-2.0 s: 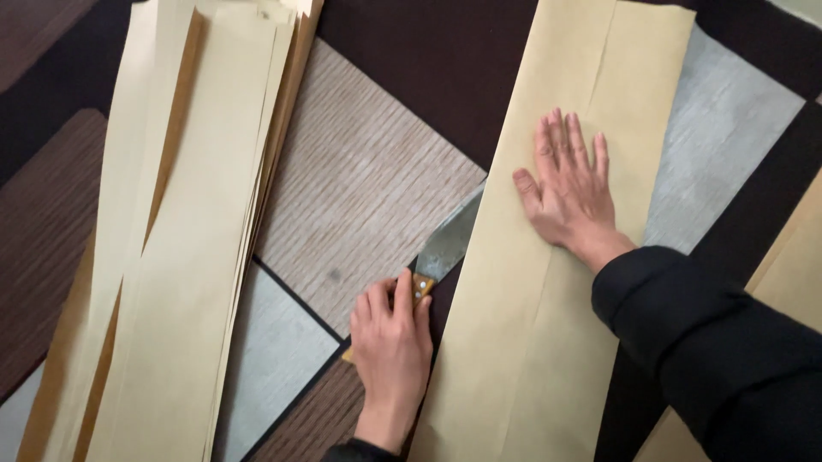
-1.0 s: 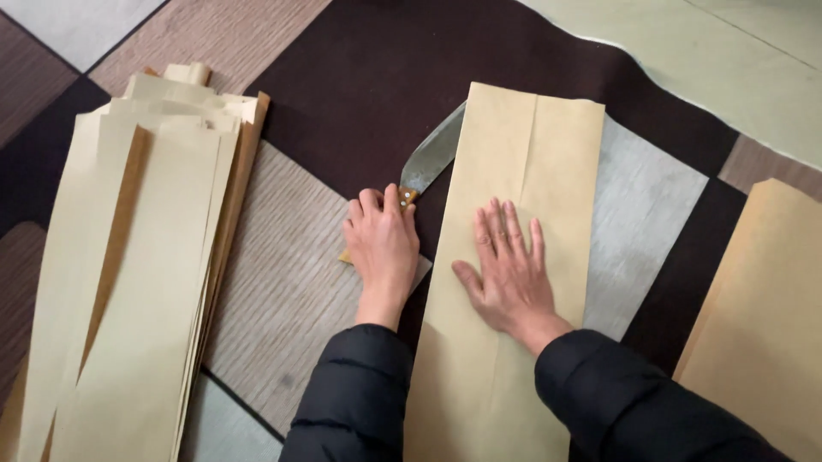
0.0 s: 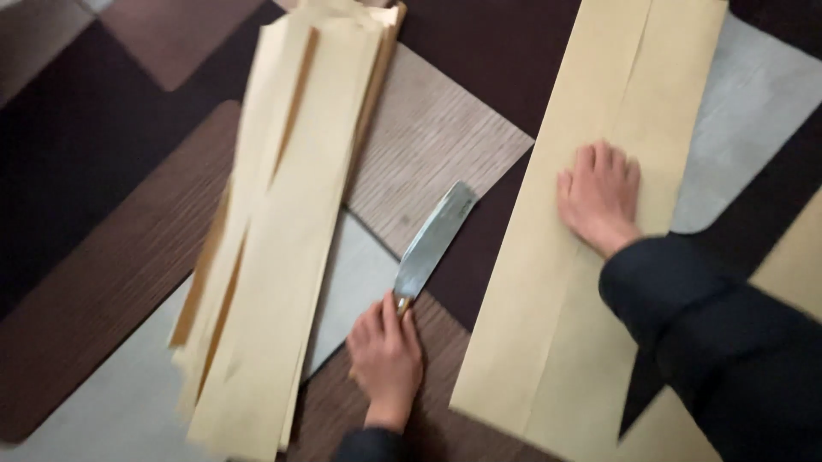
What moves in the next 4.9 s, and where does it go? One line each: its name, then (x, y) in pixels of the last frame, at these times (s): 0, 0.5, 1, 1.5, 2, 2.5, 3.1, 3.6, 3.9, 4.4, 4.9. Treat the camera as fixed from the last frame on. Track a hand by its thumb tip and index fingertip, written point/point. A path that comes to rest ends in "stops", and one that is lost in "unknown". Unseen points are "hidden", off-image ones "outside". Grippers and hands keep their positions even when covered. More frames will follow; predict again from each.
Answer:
narrow tan paper strip: (546, 225) (546, 225) (546, 225) (521, 211) (453, 302) (267, 340) (304, 241) (298, 253) stops
wider tan paper sheet: (610, 250) (610, 250) (610, 250) (608, 234) (596, 209) (596, 209) (596, 209) (589, 222) (588, 224) (552, 229) (558, 232)
left hand: (407, 312)/(390, 294) (491, 335)/(455, 304) (465, 337)/(439, 329) (452, 333)/(450, 325) (333, 424)/(340, 402) outside (234, 397)/(240, 382) (333, 350)/(316, 336) (489, 381)/(458, 341) (496, 418)/(505, 377) (549, 453)/(543, 401)
right hand: (564, 174)/(583, 166) (537, 388)/(535, 334) (529, 319)/(543, 297) (537, 327)/(546, 300) (509, 219)/(507, 217) (288, 221)/(298, 179) (359, 274)/(362, 237) (568, 353)/(573, 306) (599, 398)/(604, 341) (550, 387)/(548, 337) (552, 339)/(558, 344)

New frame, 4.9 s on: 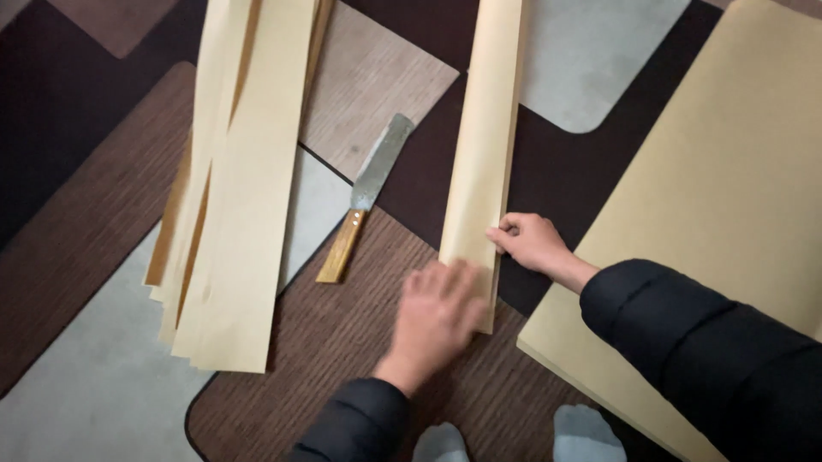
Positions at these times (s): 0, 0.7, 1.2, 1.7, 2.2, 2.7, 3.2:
wider tan paper sheet: (484, 141) (487, 162) (488, 165) (489, 165) (493, 155) (496, 140) (499, 148)
left hand: (486, 304)/(478, 266) (449, 311)/(453, 269) (452, 314)/(455, 269) (454, 314)/(456, 271) (454, 314)/(456, 272) (457, 317)/(459, 274) (452, 339)/(456, 295)
right hand: (489, 234)/(495, 240) (495, 241)/(503, 248) (497, 241)/(505, 248) (498, 242)/(509, 251) (485, 250)/(497, 251) (457, 275)/(443, 249) (464, 238)/(449, 208)

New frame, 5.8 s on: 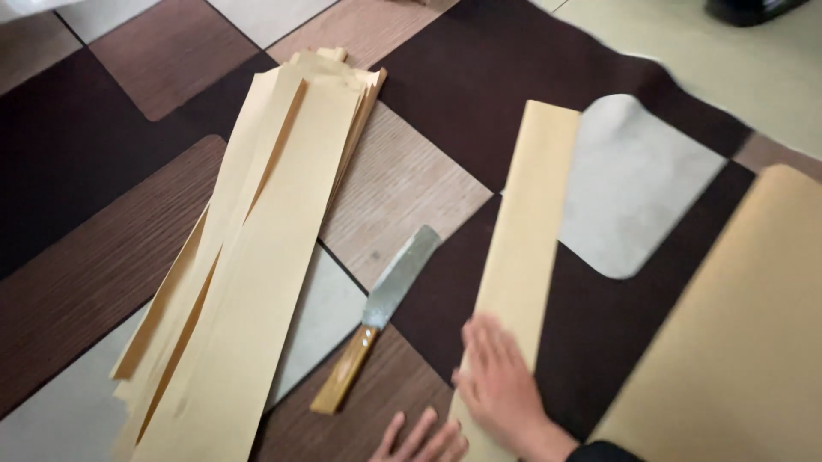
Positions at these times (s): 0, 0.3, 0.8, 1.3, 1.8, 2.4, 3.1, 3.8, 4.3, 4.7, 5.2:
knife with wooden handle: (378, 311) (378, 311) (378, 311) (382, 312) outside outside outside outside outside outside (419, 458)
wider tan paper sheet: (518, 276) (531, 279) (536, 271) (530, 271) (532, 279) stops
left hand: (446, 455)/(463, 437) (478, 460)/(479, 411) outside (379, 358)/(359, 335) outside outside outside outside outside outside outside
right hand: (456, 374)/(467, 327) (507, 359)/(497, 321) (506, 340)/(499, 303) (501, 339)/(498, 300) (498, 325)/(491, 297) (491, 329)/(489, 299) (484, 341)/(492, 300) (484, 344)/(491, 301) (485, 343)/(493, 301) (485, 344)/(494, 301) (485, 345)/(503, 298)

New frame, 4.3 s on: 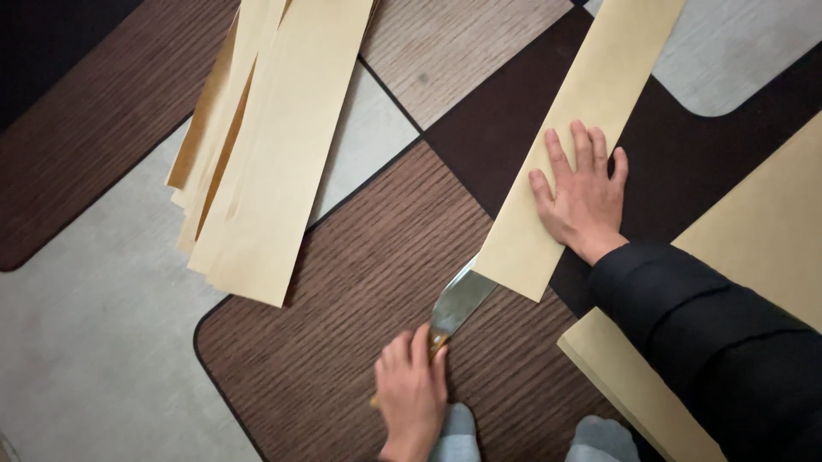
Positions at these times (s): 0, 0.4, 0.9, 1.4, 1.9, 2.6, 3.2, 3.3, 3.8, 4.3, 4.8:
knife with wooden handle: (447, 317) (441, 311) (454, 269) (470, 217) (491, 155) (489, 157) (489, 161) (495, 157) (502, 150) (525, 101) (556, 35)
wider tan paper sheet: (592, 109) (592, 108) (596, 103) (608, 86) (611, 82) (604, 96) (591, 116) (591, 118) (592, 117) (597, 99) (609, 88)
left hand: (445, 349)/(425, 327) (436, 345)/(417, 321) (445, 301)/(430, 279) (461, 247)/(448, 226) (481, 189)/(467, 166) (522, 240)/(528, 217) (478, 186)/(463, 166) (486, 182)/(469, 161) (493, 176)/(478, 155) (514, 125)/(502, 105) (548, 64)/(535, 41)
right hand: (535, 172)/(549, 131) (534, 172)/(551, 132) (534, 174)/(561, 128) (533, 178)/(572, 127) (526, 182)/(569, 135) (609, 25)/outside (616, 9)/outside (615, 11)/outside (618, 9)/outside (616, 9)/outside (607, 22)/outside

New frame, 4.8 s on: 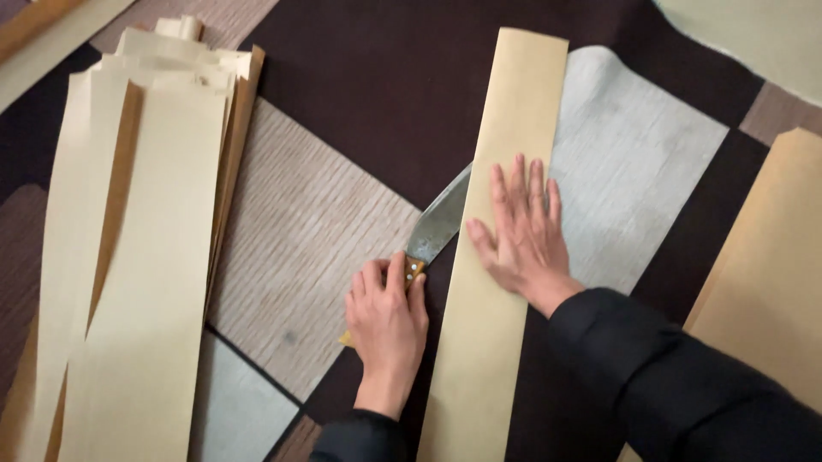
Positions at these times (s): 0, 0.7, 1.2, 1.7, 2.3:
knife with wooden handle: (424, 243) (441, 139) (423, 101) (303, 304) (310, 336)
left hand: (424, 277)/(403, 257) (439, 173)/(418, 152) (422, 136)/(399, 114) (301, 341)/(275, 325) (319, 372)/(273, 351)
right hand: (472, 225)/(495, 167) (469, 225)/(490, 168) (467, 230)/(493, 170) (486, 213)/(519, 155) (713, 443)/(784, 422)

